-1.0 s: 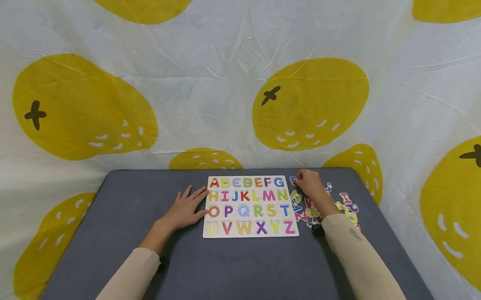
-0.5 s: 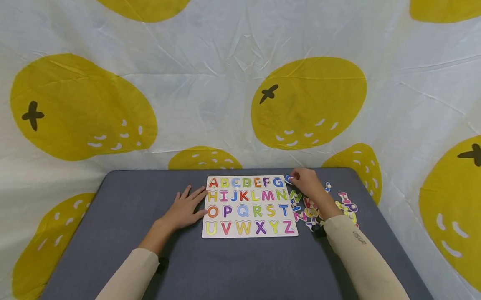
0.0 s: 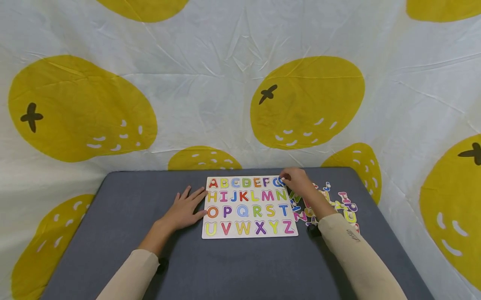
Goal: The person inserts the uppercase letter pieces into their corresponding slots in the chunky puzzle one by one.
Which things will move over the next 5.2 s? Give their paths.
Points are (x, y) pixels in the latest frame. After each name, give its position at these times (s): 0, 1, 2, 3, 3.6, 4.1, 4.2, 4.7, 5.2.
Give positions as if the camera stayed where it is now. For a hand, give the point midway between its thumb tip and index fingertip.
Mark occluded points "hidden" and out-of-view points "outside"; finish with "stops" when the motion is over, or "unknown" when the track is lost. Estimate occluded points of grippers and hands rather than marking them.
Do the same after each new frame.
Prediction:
yellow-green letter H piece: hidden (323, 195) (323, 195) (323, 195) (322, 195) (315, 190) (311, 189) (287, 194) (257, 195)
right hand: (286, 180) (280, 181) (305, 189) (331, 194) (329, 196) (322, 191) (318, 191) (295, 194) (263, 198)

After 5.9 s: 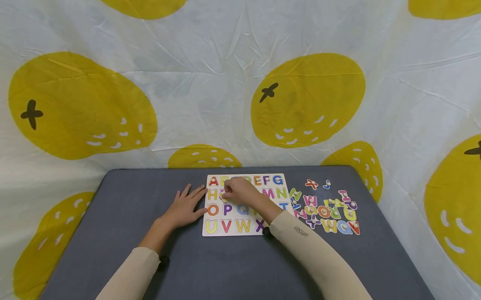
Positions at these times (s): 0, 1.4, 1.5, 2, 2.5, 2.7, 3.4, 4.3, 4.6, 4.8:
yellow-green letter H piece: (224, 197) (212, 194) stops
right hand: (229, 196) (215, 194) (215, 194) (220, 188) (241, 184) (257, 185) (319, 187) (351, 196) stops

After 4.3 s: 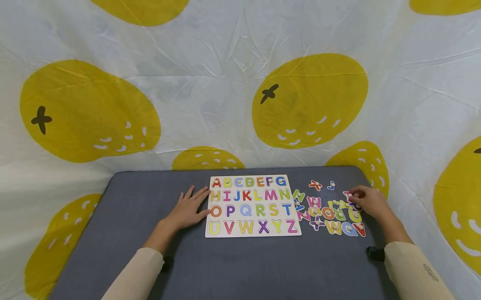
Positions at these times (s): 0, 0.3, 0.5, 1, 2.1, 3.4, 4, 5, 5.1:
pink letter I piece: (349, 196) (350, 196) (347, 194) (324, 192) (261, 194) (227, 195) stops
right hand: (356, 197) (355, 197) (353, 195) (330, 194) (265, 194) (230, 197) (242, 189) (307, 185) (314, 184)

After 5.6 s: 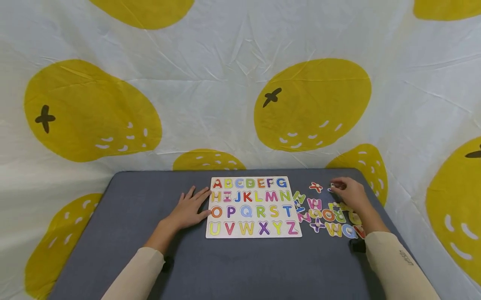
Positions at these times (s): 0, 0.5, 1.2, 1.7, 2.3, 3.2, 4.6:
blue letter J piece: (331, 187) (332, 187) (326, 187) (306, 187) (270, 190) (238, 196) (237, 197)
right hand: (336, 186) (339, 188) (332, 188) (312, 188) (274, 192) (242, 198) (266, 186)

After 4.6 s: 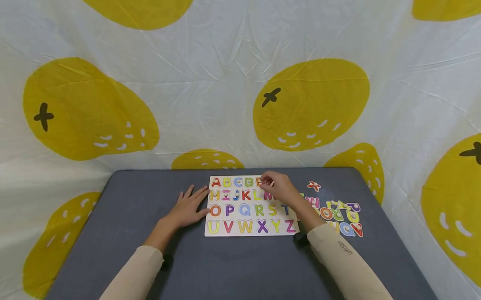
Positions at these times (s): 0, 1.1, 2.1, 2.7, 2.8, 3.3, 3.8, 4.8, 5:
red letter K piece: (313, 186) (313, 186) (313, 185) (295, 186) (291, 187) (264, 189) (247, 194) stops
right hand: (264, 185) (320, 184) (318, 185) (299, 185) (294, 187) (267, 191) (249, 194) stops

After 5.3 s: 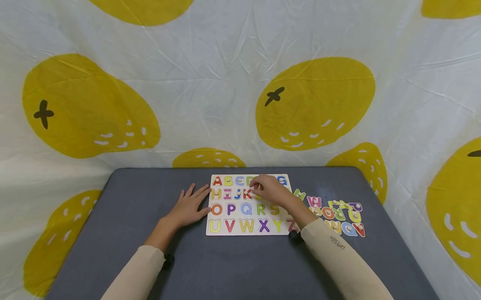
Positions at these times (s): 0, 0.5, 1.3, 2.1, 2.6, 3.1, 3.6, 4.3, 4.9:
yellow-green letter L piece: (332, 203) (332, 203) (332, 203) (332, 204) (327, 200) (299, 194) (267, 194) (257, 194) (257, 194)
right hand: (256, 191) (288, 188) (334, 198) (338, 205) (332, 199) (304, 192) (270, 193) (260, 195) (269, 192)

